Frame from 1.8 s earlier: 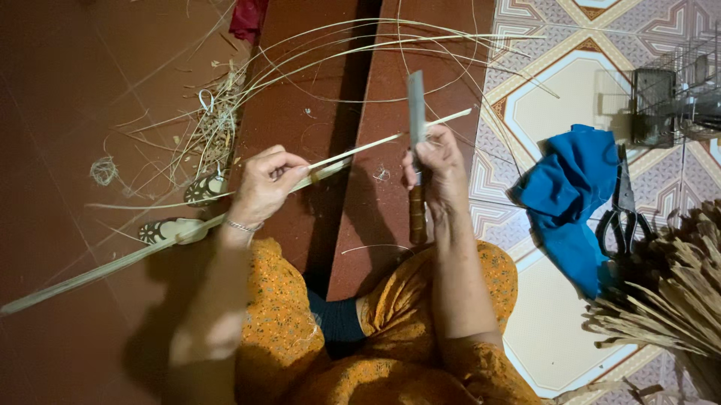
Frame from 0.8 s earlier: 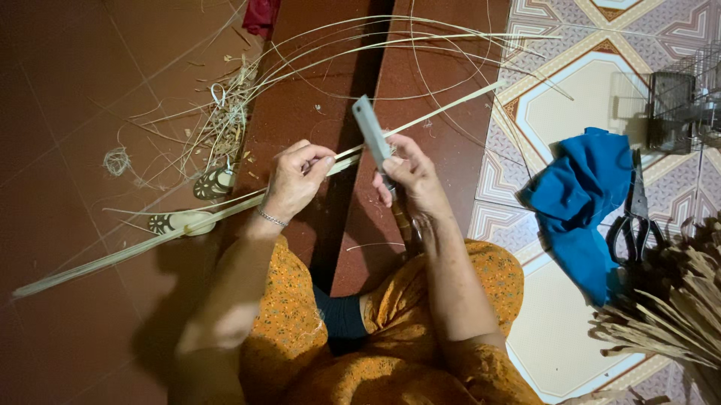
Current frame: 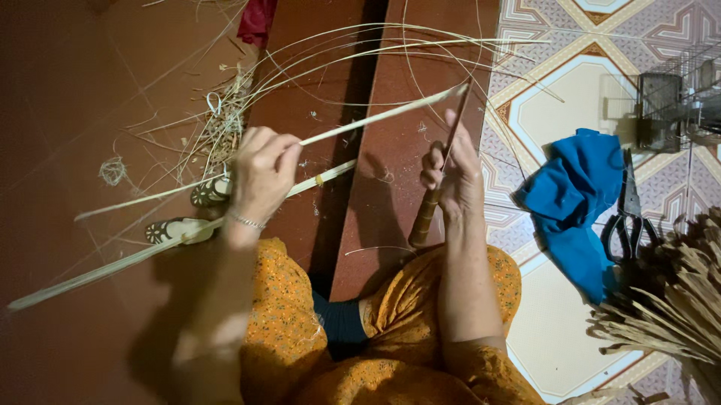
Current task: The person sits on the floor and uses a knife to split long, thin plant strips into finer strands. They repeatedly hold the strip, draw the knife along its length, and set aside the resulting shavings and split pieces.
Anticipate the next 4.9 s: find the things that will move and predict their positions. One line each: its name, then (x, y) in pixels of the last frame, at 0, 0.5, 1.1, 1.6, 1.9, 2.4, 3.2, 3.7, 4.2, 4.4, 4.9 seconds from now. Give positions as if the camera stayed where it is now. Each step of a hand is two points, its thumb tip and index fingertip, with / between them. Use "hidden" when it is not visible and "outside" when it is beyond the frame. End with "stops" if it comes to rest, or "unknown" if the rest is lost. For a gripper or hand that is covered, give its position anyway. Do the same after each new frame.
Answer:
knife with wooden handle: (443, 163) (450, 176) (475, 160) (465, 156) (404, 176) (386, 170) (371, 173) (398, 163) (424, 158) (431, 158) (377, 173)
long thin plant strip: (276, 151) (294, 164) (280, 135) (269, 110) (261, 94) (363, 138) (349, 165) (340, 166) (328, 166) (318, 167) (347, 167)
left hand: (297, 143)/(297, 144) (298, 162)/(302, 158) (121, 55)/(124, 63) outside (218, 100)/(227, 104) (342, 157)/(347, 163) (343, 166)/(345, 163) (314, 176)/(314, 174) (256, 190)/(255, 189) (235, 190)/(236, 187) (331, 179)/(334, 174)
right hand: (454, 139)/(446, 119) (461, 134)/(460, 118) (491, 136)/(485, 113) (468, 140)/(463, 121) (400, 164)/(389, 136) (382, 158)/(379, 137) (369, 169)/(367, 153) (397, 155)/(399, 143) (426, 147)/(429, 138) (430, 146)/(433, 138) (377, 167)/(379, 161)

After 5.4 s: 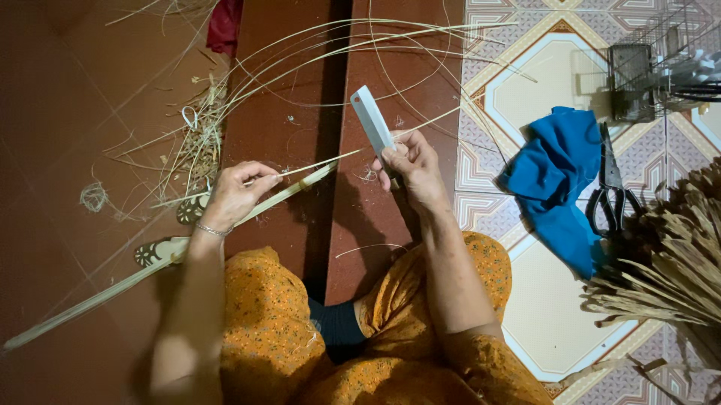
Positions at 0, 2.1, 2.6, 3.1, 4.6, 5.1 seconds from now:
knife with wooden handle: (388, 158) (414, 164) (450, 179) (407, 207) (418, 242) (467, 249)
long thin plant strip: (310, 166) hidden (159, 202) (150, 262) (303, 263) (269, 279)
right hand: (387, 148)/(390, 140) (422, 134)/(407, 132) (464, 145)/(441, 136) (402, 174)/(394, 190) (385, 236)/(386, 234) (456, 231)/(441, 217)

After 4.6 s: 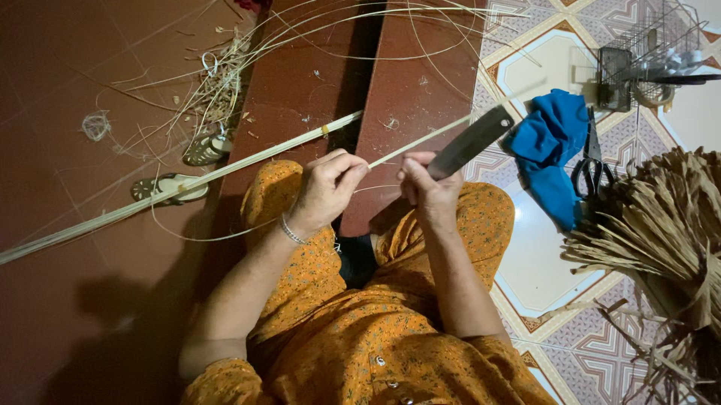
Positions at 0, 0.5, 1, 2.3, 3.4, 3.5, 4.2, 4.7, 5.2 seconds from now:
knife with wooden handle: (439, 169) (486, 170) (483, 186) (403, 212) (401, 215) (400, 216) (394, 214) (400, 207) (392, 207)
long thin plant strip: (332, 180) (306, 186) (303, 181) (257, 193) (258, 187) (258, 187) (258, 189) (269, 193) (268, 197)
left hand: (364, 169)/(365, 170) (319, 179)/(322, 180) (313, 179)/(313, 178) (368, 189)/(370, 181) (370, 196)/(372, 194) (371, 196)/(372, 194) (374, 200)/(369, 199) (369, 196)/(361, 196) (368, 197)/(363, 201)
right hand: (410, 162)/(410, 162) (480, 153)/(465, 145) (460, 176)/(455, 166) (421, 198)/(384, 180) (419, 204)/(379, 193) (418, 204)/(380, 193) (412, 205)/(381, 197) (417, 195)/(371, 185) (410, 194)/(369, 192)

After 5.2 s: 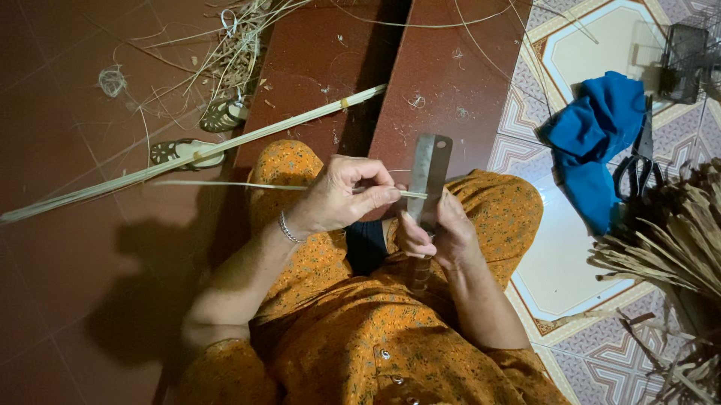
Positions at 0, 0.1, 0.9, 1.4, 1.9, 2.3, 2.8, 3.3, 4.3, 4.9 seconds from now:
knife with wooden handle: (424, 210) (422, 210) (425, 202) (417, 199) (416, 197) (438, 214) hidden hidden (527, 165) (519, 129)
long thin plant strip: (287, 188) (293, 191) (302, 191) (309, 196) (312, 193) (322, 183) (320, 280) (335, 284) (397, 226) (395, 184)
left hand: (397, 195)/(391, 199) (397, 196)/(391, 199) (389, 191)/(387, 192) (396, 188)/(393, 188) (394, 184)/(393, 183) (391, 187)/(389, 186) (371, 377)/(374, 370) (379, 398)/(377, 390) (399, 231)/(389, 227) (389, 186)/(391, 184)
right hand: (446, 198)/(399, 189) (445, 198)/(399, 189) (449, 193)/(400, 170) (443, 190)/(394, 179) (440, 185)/(396, 177) (462, 192)/(412, 180) outside/(454, 401) outside/(477, 399) (568, 143)/(505, 141) (555, 96)/(514, 88)

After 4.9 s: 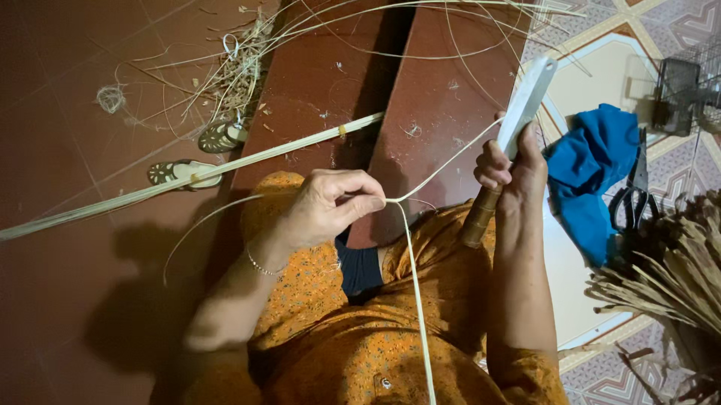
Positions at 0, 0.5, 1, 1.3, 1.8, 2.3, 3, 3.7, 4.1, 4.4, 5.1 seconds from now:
knife with wooden handle: (507, 152) (436, 234) (442, 174) (452, 157) (460, 143) (475, 138) (456, 157) (437, 214) (427, 334) (434, 325) (486, 174)
long thin plant strip: (389, 201) (397, 199) (399, 172) (407, 155) (399, 146) (398, 137) (379, 126) (417, 201) (475, 304) (485, 290) (440, 221)
left hand: (382, 202)/(383, 200) (383, 199)/(380, 196) (390, 175)/(387, 173) (392, 158)/(391, 153) (391, 150)/(390, 150) (384, 140)/(384, 140) (376, 129)/(374, 127) (407, 200)/(401, 200) (409, 308)/(402, 298) (392, 280)/(391, 274) (434, 215)/(434, 209)
right hand: (540, 122)/(501, 114) (461, 224)/(422, 197) (466, 149)/(424, 150) (477, 122)/(439, 123) (479, 109)/(447, 112) (496, 107)/(472, 118) (477, 123)/(441, 120) (464, 186)/(414, 205) (487, 319)/(442, 362) (495, 319)/(449, 361) (519, 153)/(465, 148)

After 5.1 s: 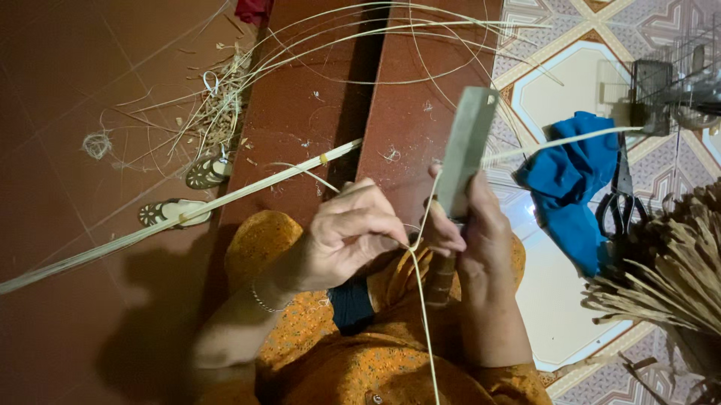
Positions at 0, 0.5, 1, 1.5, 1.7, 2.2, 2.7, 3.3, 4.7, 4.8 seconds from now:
knife with wooden handle: (456, 197) (442, 174) (475, 177) (420, 199) (416, 187) (411, 177) (422, 163) (393, 180) (391, 185) (393, 186)
long thin plant strip: (412, 249) (419, 210) (383, 195) (392, 187) (385, 181) (367, 176) (353, 157) (358, 146) (373, 157) (375, 158)
left hand: (402, 245)/(401, 239) (383, 208)/(383, 205) (380, 195)/(378, 195) (370, 184)/(369, 181) (372, 184)/(374, 185) (361, 165)/(363, 181) (355, 144)/(350, 164) (353, 137)/(352, 147) (361, 164)/(360, 165) (359, 166)/(358, 166)
right hand: (484, 175)/(434, 173) (464, 142)/(427, 144) (503, 156)/(451, 134) (441, 173)/(395, 178) (433, 159)/(393, 163) (424, 143)/(393, 148) (434, 131)/(407, 133) (406, 145)/(379, 161) (402, 157)/(370, 156) (403, 158)/(369, 155)

